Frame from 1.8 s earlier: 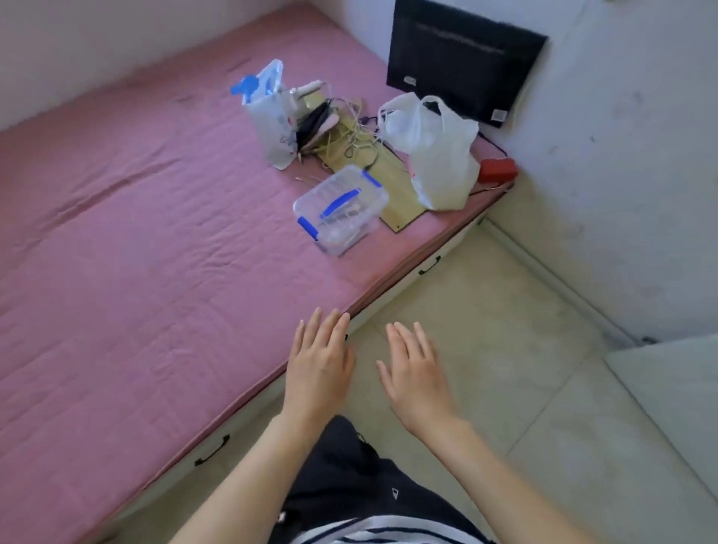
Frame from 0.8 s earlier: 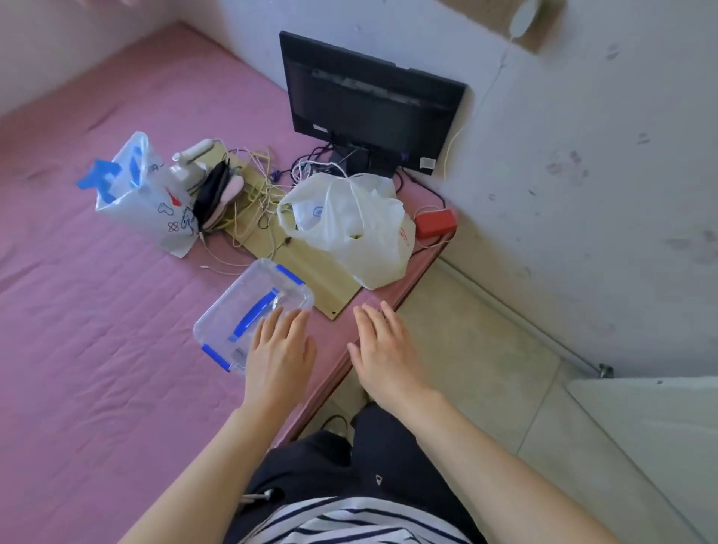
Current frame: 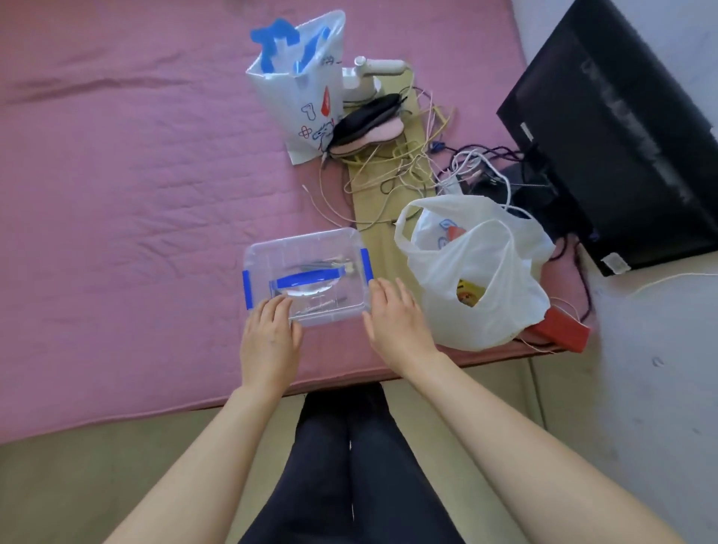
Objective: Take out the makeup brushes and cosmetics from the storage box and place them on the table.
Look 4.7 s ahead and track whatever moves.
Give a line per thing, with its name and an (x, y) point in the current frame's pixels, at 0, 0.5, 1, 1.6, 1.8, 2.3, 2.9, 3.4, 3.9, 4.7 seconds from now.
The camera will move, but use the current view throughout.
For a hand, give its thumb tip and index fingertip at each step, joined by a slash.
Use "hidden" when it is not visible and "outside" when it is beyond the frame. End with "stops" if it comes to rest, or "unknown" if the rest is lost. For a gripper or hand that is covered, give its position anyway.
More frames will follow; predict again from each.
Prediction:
clear lid with blue handle: (307, 278) (308, 278) (309, 279) (310, 278) (310, 281) (307, 277) (308, 278) (305, 230) (298, 186) (304, 211)
left hand: (292, 324)/(288, 302) (246, 284)/(234, 284) (249, 280)/(251, 286) (236, 283)/(248, 294) (235, 286)/(250, 295) (283, 279)/(278, 258) (303, 287)/(301, 273) (299, 238)/(297, 224) (289, 192)/(290, 182) (287, 214)/(293, 202)
right hand: (366, 308)/(374, 277) (355, 267)/(371, 251) (364, 260)/(370, 252) (366, 258)/(370, 250) (377, 261)/(373, 271) (341, 271)/(337, 249) (322, 286)/(323, 273) (320, 235)/(320, 224) (309, 190)/(311, 180) (321, 210)/(315, 203)

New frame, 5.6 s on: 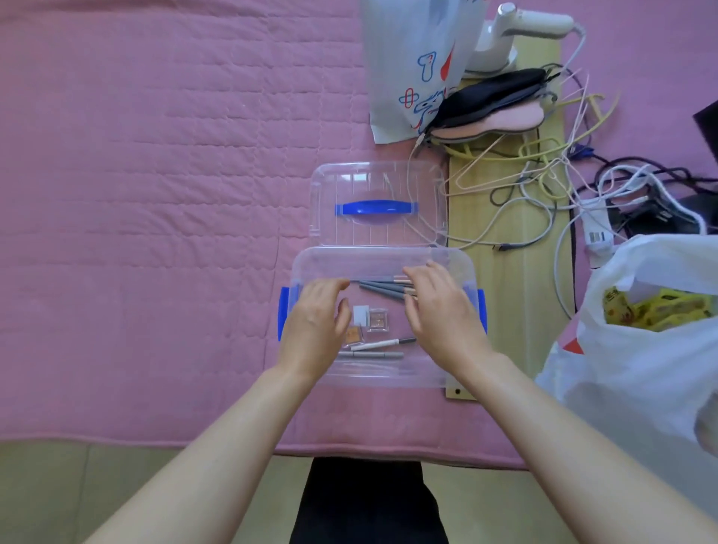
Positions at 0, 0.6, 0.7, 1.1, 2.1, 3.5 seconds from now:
taupe eyeshadow in clear square case: (378, 320) (378, 320) (378, 320) (376, 317) (385, 319) (395, 328)
left hand: (340, 302)/(347, 283) (352, 330)/(348, 321) (352, 329)/(347, 321) (354, 331)/(346, 320) (355, 317)/(352, 315) (351, 331)/(358, 327)
right hand: (412, 297)/(408, 271) (398, 335)/(398, 318) (393, 331)/(392, 312) (379, 317)/(376, 302) (377, 320)/(382, 310) (388, 337)/(391, 332)

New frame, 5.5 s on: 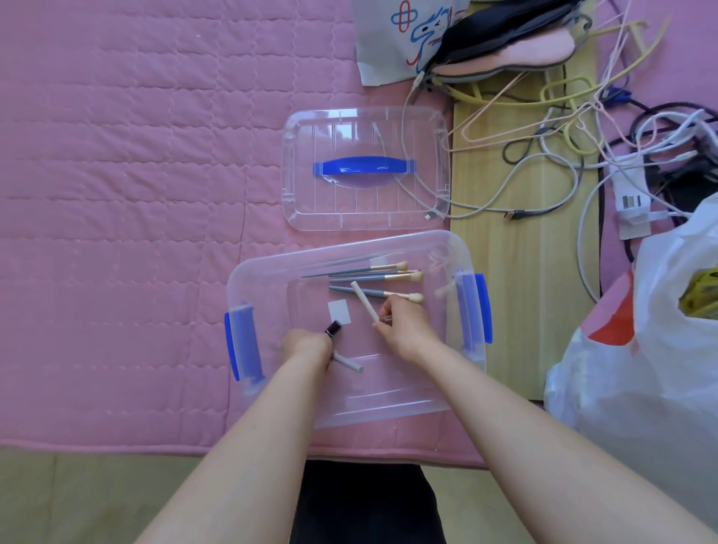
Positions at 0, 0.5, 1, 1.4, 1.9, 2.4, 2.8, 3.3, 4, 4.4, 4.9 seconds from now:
black lipstick: (333, 329) (339, 301) (348, 304) (362, 330) outside hidden hidden hidden hidden hidden hidden
silver makeup pencil: (335, 358) (329, 322) (325, 324) (316, 396) hidden hidden hidden hidden hidden hidden hidden
white makeup pencil with dark cap: (368, 306) (374, 292) (377, 295) (387, 313) outside hidden hidden hidden hidden hidden hidden
orange eyeshadow in clear square case: hidden (332, 332) (331, 338) (332, 383) outside hidden hidden hidden hidden hidden hidden
taupe eyeshadow in clear square case: hidden hidden (391, 301) (411, 325) outside hidden hidden hidden hidden hidden hidden
left hand: (327, 345)/(321, 348) (331, 303)/(328, 318) (336, 301)/(338, 307) (348, 325)/(349, 326) outside unknown
right hand: (375, 321)/(383, 318) (381, 309)/(388, 305) (381, 302)/(385, 300) (388, 328)/(379, 320) outside unknown

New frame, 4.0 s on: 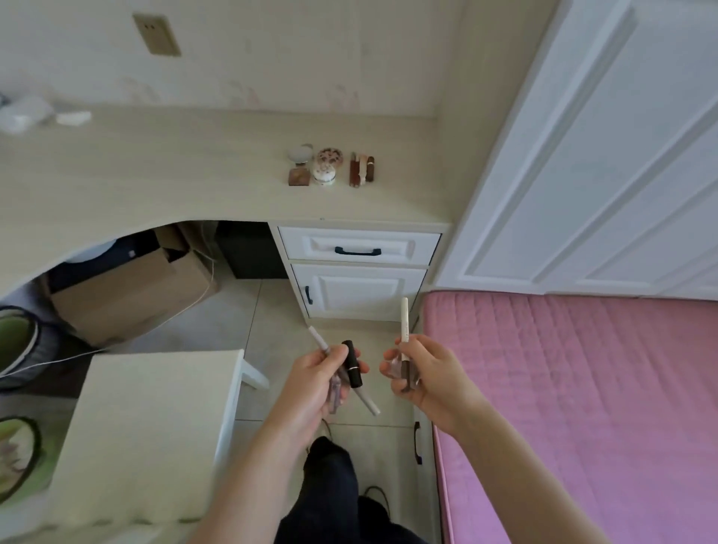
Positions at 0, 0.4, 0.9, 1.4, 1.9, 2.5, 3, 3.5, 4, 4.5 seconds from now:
black lipstick: (351, 363) (330, 244) (352, 176) (386, 166) (396, 170) (394, 171) (391, 171) stops
silver makeup pencil: (346, 371) (328, 257) (347, 186) (380, 178) (390, 177) (389, 183) (389, 164) (376, 172) stops
white makeup pencil with dark cap: (405, 342) (383, 244) (406, 185) (416, 167) (421, 174) (410, 174) (413, 172) (398, 169) (378, 170) (378, 170)
orange eyeshadow in clear square case: (334, 393) (315, 253) (339, 179) (377, 165) hidden hidden hidden hidden (386, 169) (402, 170)
taupe eyeshadow in clear square case: (403, 369) (375, 251) (390, 187) (405, 167) (410, 174) (402, 174) (402, 171) stops
left hand: (345, 348)/(360, 359) (326, 232)/(337, 242) (350, 167)/(357, 176) (382, 158)/(385, 168) (395, 162)/(394, 168) (394, 167)/(387, 171) (384, 157)/(383, 161) (380, 152)/(381, 153) (388, 178)/(387, 174) (403, 178)/(399, 174)
right hand: (395, 345)/(390, 345) (372, 239)/(365, 235) (388, 181)/(379, 174) (401, 162)/(401, 159) (416, 171)/(410, 169) (408, 171)/(403, 170) (412, 167)/(407, 165) (400, 160)/(399, 165) (398, 161)/(392, 163) (421, 174)/(418, 177)

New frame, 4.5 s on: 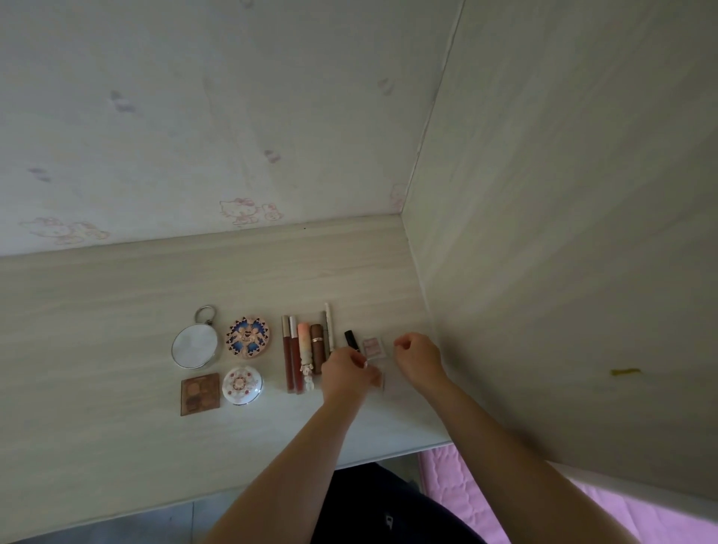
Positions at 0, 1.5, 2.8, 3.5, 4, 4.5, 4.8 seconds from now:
orange eyeshadow in clear square case: (376, 380) (361, 402) hidden hidden hidden hidden hidden
left hand: (375, 369)/(369, 366) (348, 514)/(379, 478) outside unknown
right hand: (400, 346)/(395, 343) outside/(401, 534) unknown

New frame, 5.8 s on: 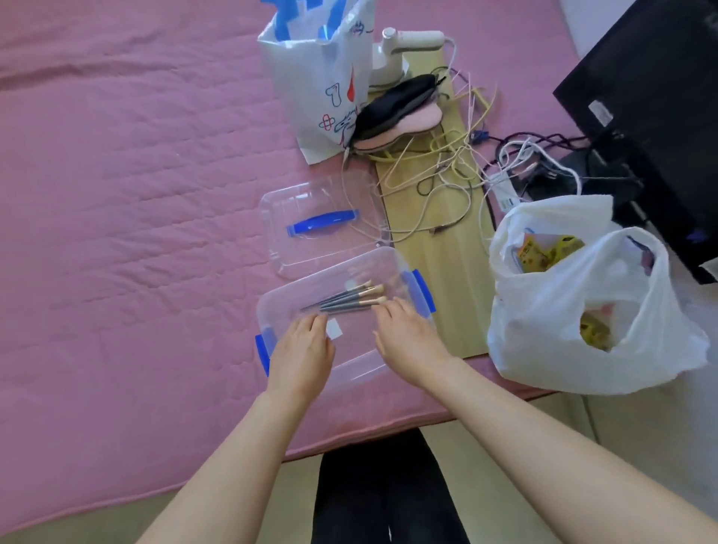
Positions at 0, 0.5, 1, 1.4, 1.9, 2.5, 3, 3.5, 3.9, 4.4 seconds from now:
bunch of gray-handled makeup brushes: (350, 294) (350, 294) (346, 292) (344, 294) (342, 296) (336, 309) (330, 303) (339, 306) (335, 317) (278, 371)
gray-handled makeup brushes: (355, 305) (355, 305) (360, 319) (355, 323) (354, 330) (358, 332) (347, 312) (355, 320) (350, 338) (354, 337)
left hand: (322, 337)/(323, 318) (343, 318)/(350, 299) (342, 309)/(339, 307) (332, 314)/(333, 308) (337, 307)/(334, 300) (324, 321)/(321, 319) (313, 321)/(319, 316) (316, 319)/(320, 310) (326, 328)/(324, 331) (292, 393)/(309, 396)
right hand: (382, 329)/(376, 308) (384, 318)/(370, 300) (375, 309)/(366, 297) (369, 307)/(362, 303) (368, 322)/(361, 316) (371, 315)/(367, 313) (362, 298)/(345, 280) (372, 305)/(356, 282) (363, 327)/(353, 324) (367, 348)/(386, 358)

